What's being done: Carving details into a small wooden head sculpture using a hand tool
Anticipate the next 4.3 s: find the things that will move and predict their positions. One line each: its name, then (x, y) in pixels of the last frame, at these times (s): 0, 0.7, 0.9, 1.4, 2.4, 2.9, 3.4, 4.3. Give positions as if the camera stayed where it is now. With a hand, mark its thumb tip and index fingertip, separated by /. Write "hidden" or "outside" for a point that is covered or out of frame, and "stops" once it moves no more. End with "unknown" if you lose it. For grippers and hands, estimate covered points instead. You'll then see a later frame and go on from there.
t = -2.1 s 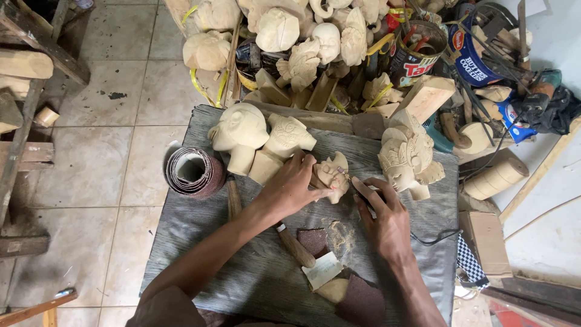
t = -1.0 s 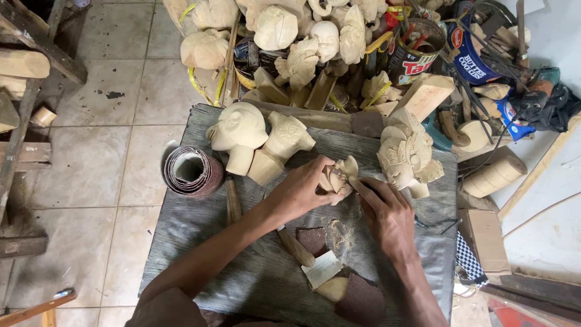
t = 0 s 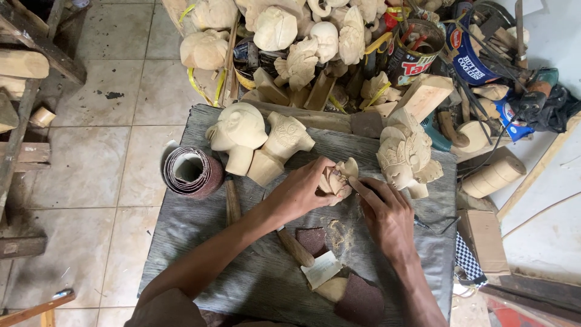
left hand: (335, 199)/(333, 167) (336, 201)/(332, 169) (336, 200)/(332, 168) (334, 200)/(332, 168) (334, 199)/(333, 167) (331, 199)/(330, 170) (329, 200)/(334, 165) (321, 205)/(337, 168)

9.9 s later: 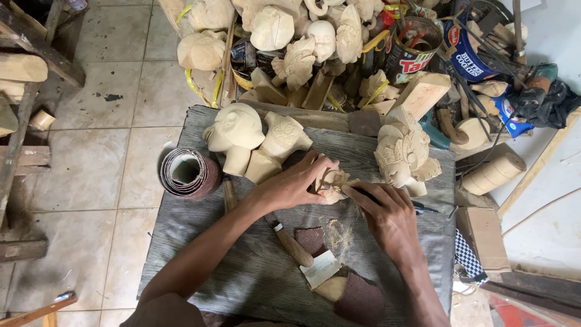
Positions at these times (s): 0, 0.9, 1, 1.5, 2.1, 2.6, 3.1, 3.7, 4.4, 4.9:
right hand: (358, 199)/(351, 197) (363, 194)/(354, 189) (367, 192)/(358, 187) (358, 197)/(348, 192) (356, 202)/(349, 198) (361, 202)/(353, 195) (358, 203)/(348, 197) (360, 198)/(350, 192) stops

